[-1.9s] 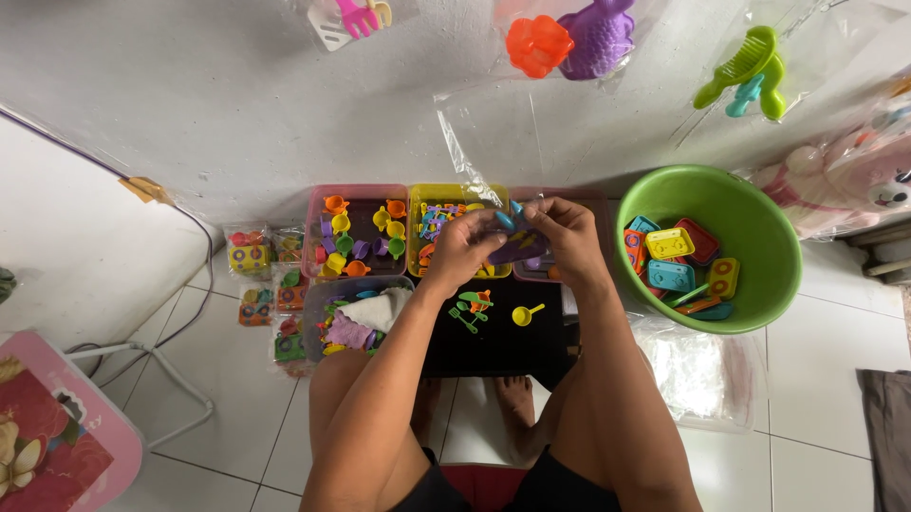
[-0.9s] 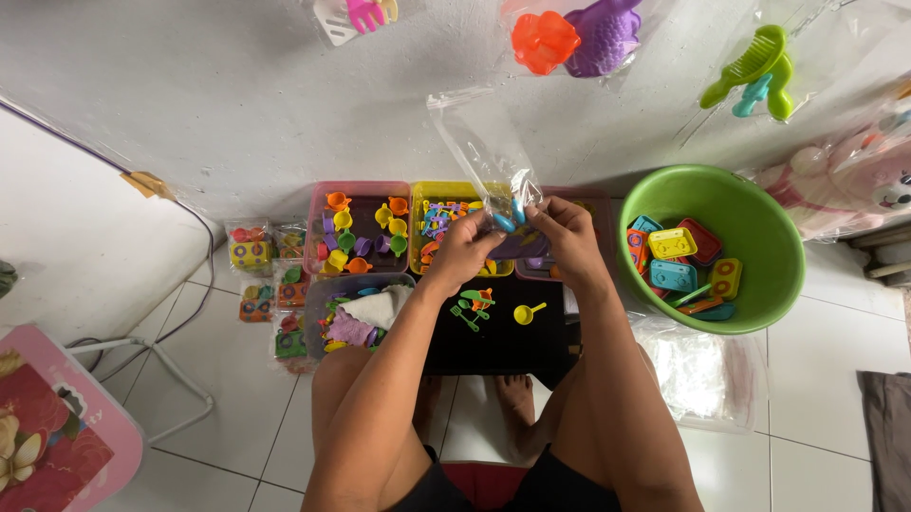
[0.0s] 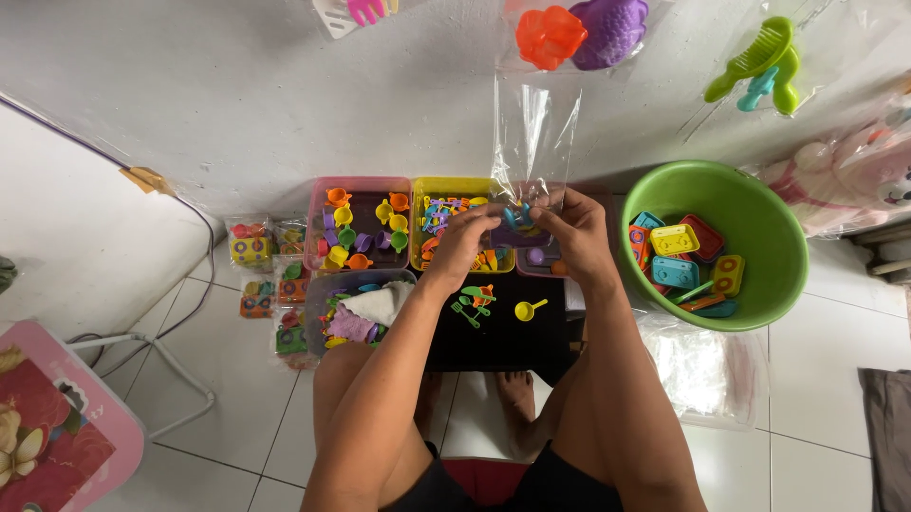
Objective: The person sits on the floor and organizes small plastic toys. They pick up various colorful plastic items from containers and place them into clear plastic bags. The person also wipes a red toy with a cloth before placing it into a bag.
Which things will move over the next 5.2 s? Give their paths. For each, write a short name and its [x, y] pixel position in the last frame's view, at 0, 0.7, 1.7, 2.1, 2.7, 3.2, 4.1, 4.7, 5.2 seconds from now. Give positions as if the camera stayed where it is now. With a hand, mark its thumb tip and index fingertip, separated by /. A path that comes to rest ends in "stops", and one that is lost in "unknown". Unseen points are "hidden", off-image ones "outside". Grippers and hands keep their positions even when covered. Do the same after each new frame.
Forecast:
clear plastic bag with purple toy stove: [530, 168] [530, 169] [528, 177] [531, 173] [530, 179] [532, 180] [532, 172] [485, 200] [436, 180]
left hand: [498, 215]/[511, 203] [497, 212]/[513, 202] [499, 213]/[518, 208] [499, 211]/[517, 214] [516, 225]/[518, 219] [516, 221]/[516, 220] [516, 233]/[517, 233] [469, 195]/[487, 179] [424, 184]/[436, 171]
right hand: [526, 212]/[535, 213] [527, 211]/[529, 207] [524, 219]/[528, 218] [523, 216]/[530, 221] [531, 206]/[534, 207] [528, 214]/[535, 206] [537, 208]/[540, 198] [516, 229]/[512, 221] [479, 306]/[472, 304]

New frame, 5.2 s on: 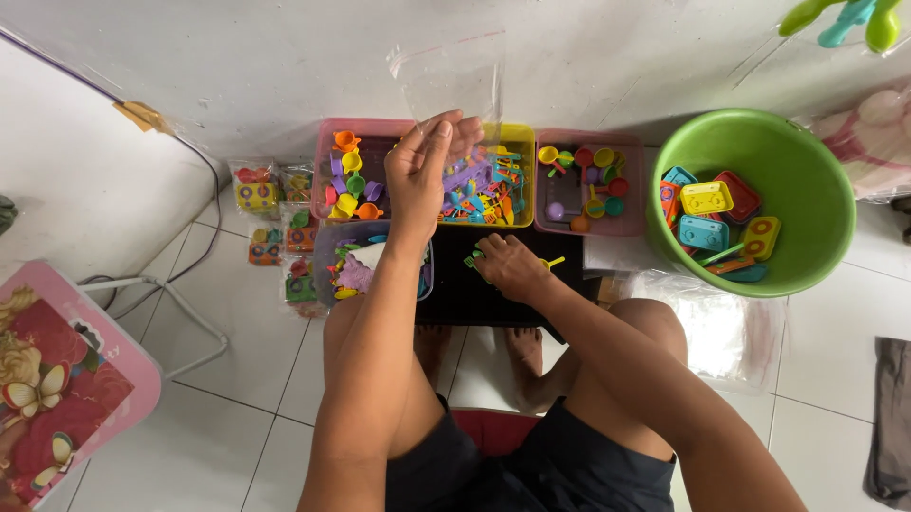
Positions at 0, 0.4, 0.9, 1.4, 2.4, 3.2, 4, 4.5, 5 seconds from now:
clear plastic bag with purple toy stove: [458, 121] [453, 124] [449, 122] [491, 160] [544, 178] [541, 183] [545, 178] [540, 172] [557, 152]
bunch of green toy utensils: [474, 259] [467, 262] [480, 234] [586, 151] [604, 132] [561, 157] [561, 153] [542, 172] [554, 161]
left hand: [445, 125]/[459, 110] [441, 129]/[458, 116] [437, 123]/[452, 112] [497, 151]/[501, 144] [532, 185]/[540, 179] [538, 184]/[547, 179] [536, 219]/[546, 200] [526, 213]/[537, 194] [528, 222]/[542, 197]
right hand: [494, 264]/[487, 261] [481, 262]/[479, 263] [497, 232]/[488, 226] [606, 152]/[614, 137] [620, 127]/[625, 116] [583, 141]/[579, 141] [574, 132]/[579, 122] [561, 148]/[560, 125] [574, 138]/[574, 143]

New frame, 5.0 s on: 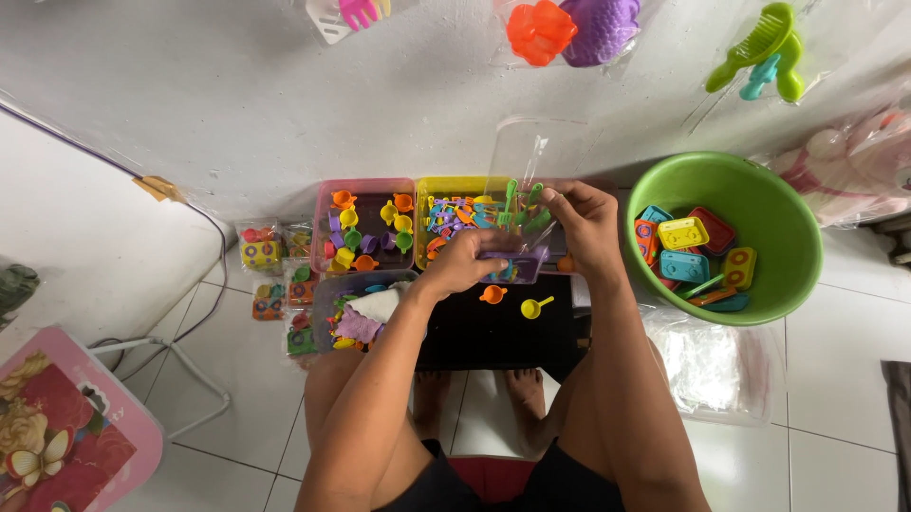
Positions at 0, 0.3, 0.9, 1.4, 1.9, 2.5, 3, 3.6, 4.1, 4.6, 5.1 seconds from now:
clear plastic bag with purple toy stove: [527, 202] [524, 203] [502, 183] [514, 186] [522, 183] [525, 184] [531, 188] stops
bunch of green toy utensils: [522, 210] [521, 232] [508, 213] [517, 216] [522, 216] [522, 224] [521, 230] [523, 236] [520, 244] [519, 236] [520, 234]
left hand: [507, 265]/[519, 242] [507, 269]/[515, 248] [499, 248]/[498, 237] [503, 254]/[505, 239] [498, 247]/[504, 231] [497, 247]/[509, 233] [488, 244]/[505, 230] [488, 242]/[506, 231] [495, 247]/[512, 234] [513, 257]/[514, 224] [512, 253]/[512, 223]
right hand: [539, 190]/[540, 194] [545, 188]/[542, 194] [528, 212]/[531, 210] [523, 202]/[529, 209] [537, 194]/[537, 207] [537, 194]/[537, 208] [535, 199]/[539, 201] [531, 204]/[539, 201] [515, 217]/[531, 205] [521, 208]/[538, 197] [516, 206]/[531, 195]

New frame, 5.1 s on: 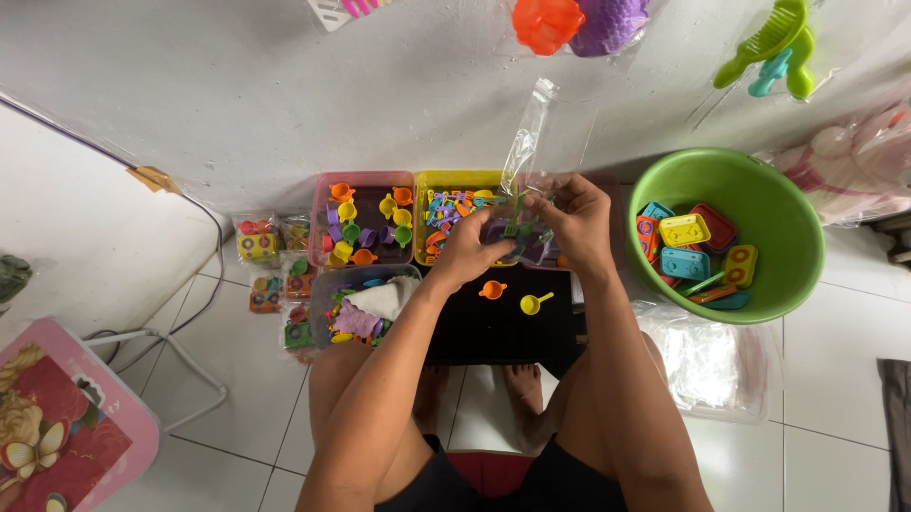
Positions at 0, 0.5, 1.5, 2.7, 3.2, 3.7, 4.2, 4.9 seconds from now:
clear plastic bag with purple toy stove: [538, 179] [535, 182] [548, 174] [542, 173] [518, 190] [458, 180] [462, 194] [479, 208]
yellow toy saucepan: [531, 304] [531, 304] [531, 304] [531, 304] [531, 304] [531, 304] [548, 257] [579, 170]
left hand: [514, 246]/[514, 216] [520, 251]/[516, 213] [517, 247]/[513, 205] [521, 236]/[518, 213] [524, 224]/[495, 174] [446, 182]/[467, 173] [451, 184]/[466, 179] [472, 202]/[485, 200]
right hand: [519, 198]/[535, 187] [518, 200]/[533, 193] [539, 195]/[549, 193] [546, 186]/[553, 183] [514, 207]/[510, 203] [513, 252]/[510, 255] [525, 288]/[523, 297] [576, 172]/[593, 156]

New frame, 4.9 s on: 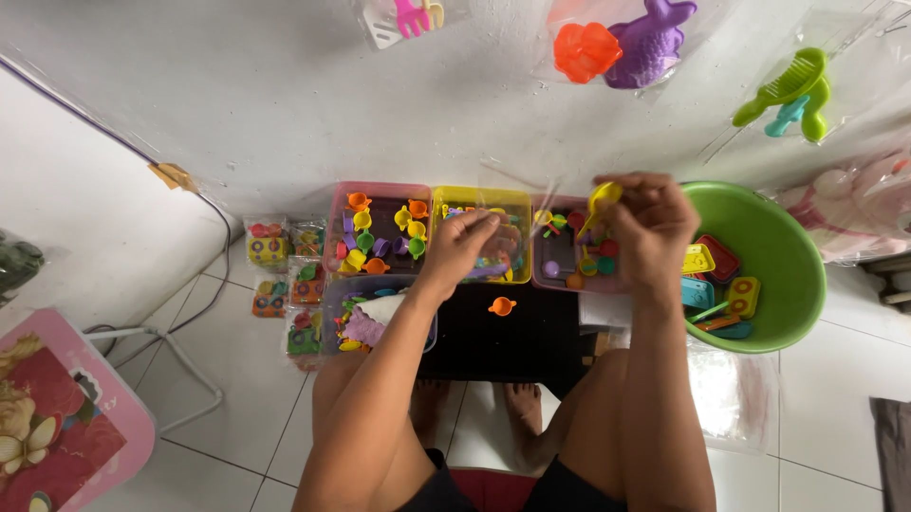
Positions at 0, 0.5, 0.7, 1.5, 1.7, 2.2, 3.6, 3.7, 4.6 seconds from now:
clear plastic bag with purple toy stove: [503, 228] [550, 236] [551, 237] [548, 237] [548, 235] [559, 228] [556, 215] [556, 212] [550, 193]
yellow toy saucepan: [605, 198] [606, 174] [594, 184] [560, 225] [559, 230] [571, 228] [554, 246] [555, 244] [545, 239]
left hand: [497, 221]/[509, 220] [535, 235]/[547, 235] [537, 235]/[549, 236] [539, 228]/[547, 226] [534, 225]/[543, 222] [550, 273]/[551, 227] [532, 276]/[543, 255] [533, 271]/[543, 250] [528, 256]/[537, 230]
right hand: [601, 199]/[620, 185] [618, 174]/[621, 166] [603, 181]/[603, 177] [574, 201]/[589, 187] [570, 216]/[599, 168] [580, 205]/[588, 207] [553, 229]/[556, 227] [555, 226]/[561, 222] [549, 222]/[553, 217]

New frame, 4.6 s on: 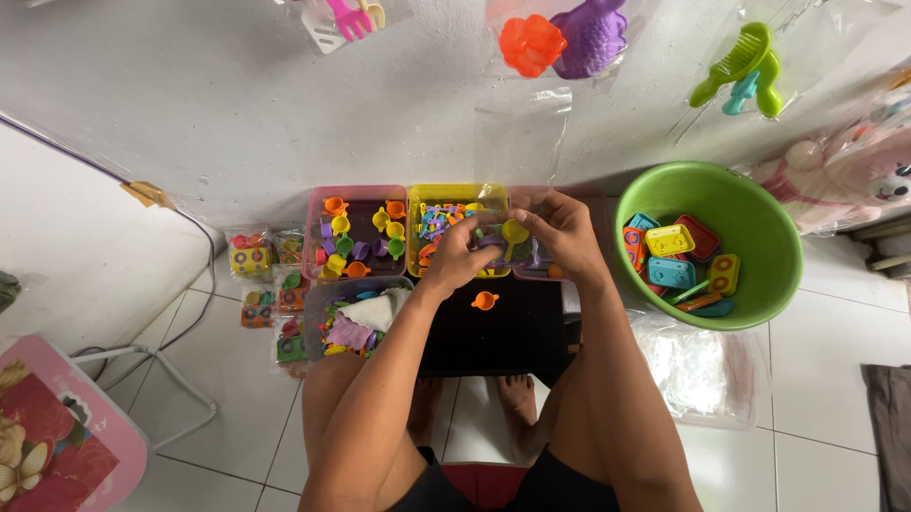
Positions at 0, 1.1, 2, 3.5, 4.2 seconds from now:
clear plastic bag with purple toy stove: [515, 185] [516, 178] [517, 179] [471, 197] [450, 197]
bunch of green toy utensils: hidden hidden [482, 220] [465, 257] [441, 265]
yellow toy saucepan: [514, 232] [510, 224] [510, 222] [493, 235] [470, 244]
left hand: [500, 250]/[507, 223] [505, 241]/[495, 217] [500, 236]/[502, 225] [457, 226]/[469, 220] [432, 231]/[446, 223]
right hand: [516, 214]/[519, 210] [515, 204]/[508, 191] [513, 210]/[514, 195] [538, 224]/[528, 239] [476, 305]/[483, 299]

